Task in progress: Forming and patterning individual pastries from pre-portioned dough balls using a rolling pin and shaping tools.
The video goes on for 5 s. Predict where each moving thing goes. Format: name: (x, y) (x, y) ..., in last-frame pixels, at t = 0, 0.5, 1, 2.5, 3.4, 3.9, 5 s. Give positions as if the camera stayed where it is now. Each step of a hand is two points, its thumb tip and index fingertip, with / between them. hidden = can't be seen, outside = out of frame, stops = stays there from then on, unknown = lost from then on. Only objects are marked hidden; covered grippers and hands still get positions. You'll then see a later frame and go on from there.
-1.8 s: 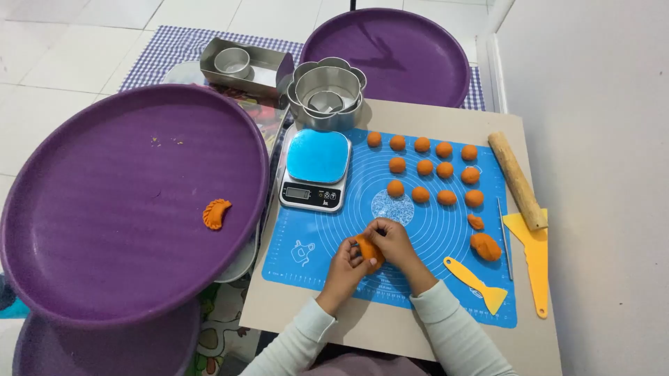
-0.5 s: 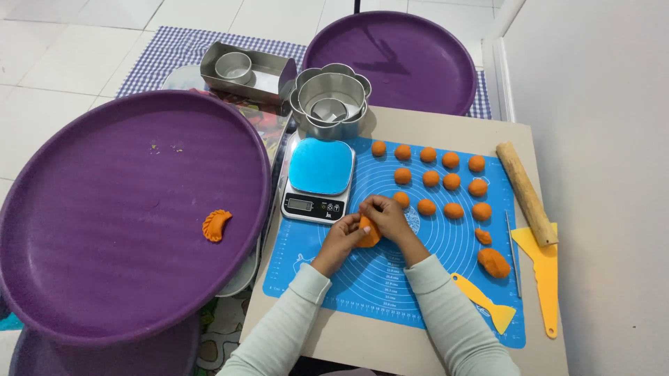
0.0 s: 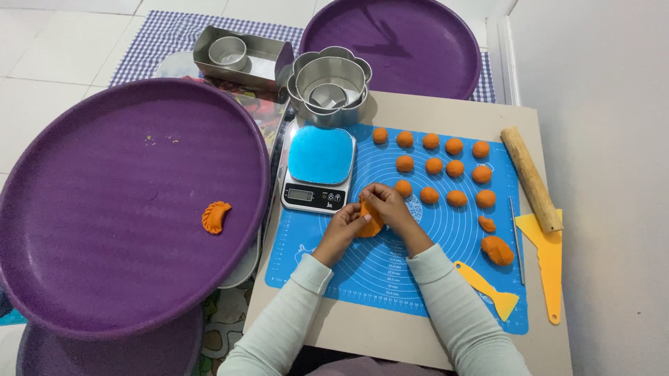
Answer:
left hand: (372, 216)/(371, 206) (370, 215)/(371, 205) (364, 209)/(365, 197) (369, 213)/(366, 198) (366, 212)/(365, 197) (364, 210)/(363, 196) (362, 208)/(358, 193)

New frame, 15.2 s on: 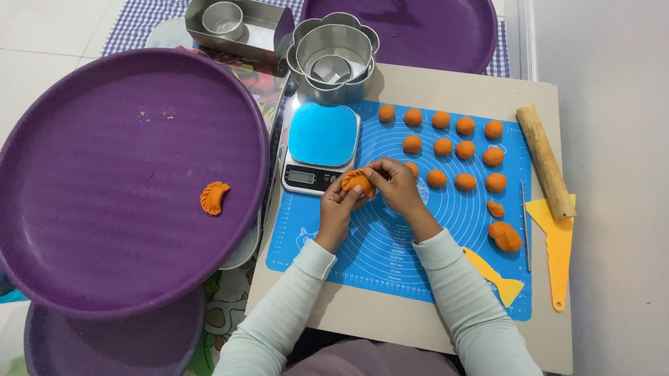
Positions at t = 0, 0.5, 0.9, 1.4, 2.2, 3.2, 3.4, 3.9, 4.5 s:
left hand: (360, 186)/(351, 166) (359, 184)/(354, 169) (358, 185)/(352, 167) (358, 185)/(351, 165) (355, 183)/(348, 164) (358, 185)/(350, 167) (357, 184)/(349, 164) (359, 185)/(339, 159) (359, 185)/(351, 165)

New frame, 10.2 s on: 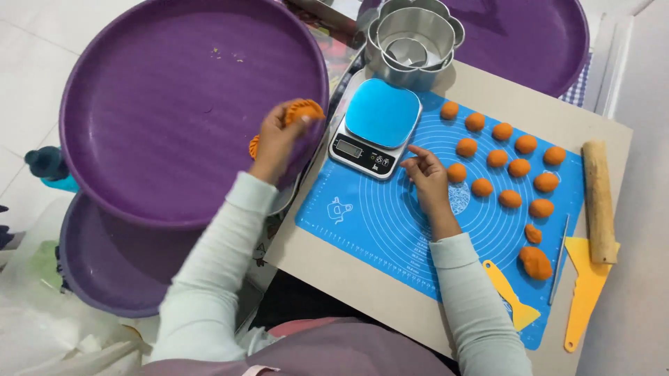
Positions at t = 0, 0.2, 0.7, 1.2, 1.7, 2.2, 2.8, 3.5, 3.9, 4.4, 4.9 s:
orange crescent pastry: (303, 111) (288, 103) (285, 110) (284, 110) (284, 116) stops
orange dough ball: (457, 173) (457, 173) (457, 173) (457, 173) (457, 173) (457, 173) (456, 195) (415, 269) (410, 279) (409, 274) (410, 254)
left hand: (311, 117)/(303, 100) (293, 109)/(282, 97) (287, 109)/(273, 97) (287, 113)/(277, 95) (261, 118)/(245, 95) (345, 196)/(351, 193) (360, 205)/(368, 204) (414, 273)/(416, 274) (404, 287)/(412, 274) (409, 278)/(409, 271) (414, 266)/(409, 260)
right hand: (407, 159)/(410, 146) (404, 161)/(408, 146) (404, 162)/(407, 147) (407, 162)/(409, 147) (665, 227)/(585, 215) (464, 184)/(479, 172) (447, 190)/(446, 197) (409, 275)/(417, 247) (410, 282)/(407, 271) (418, 283)/(415, 270) (424, 258)/(422, 260)

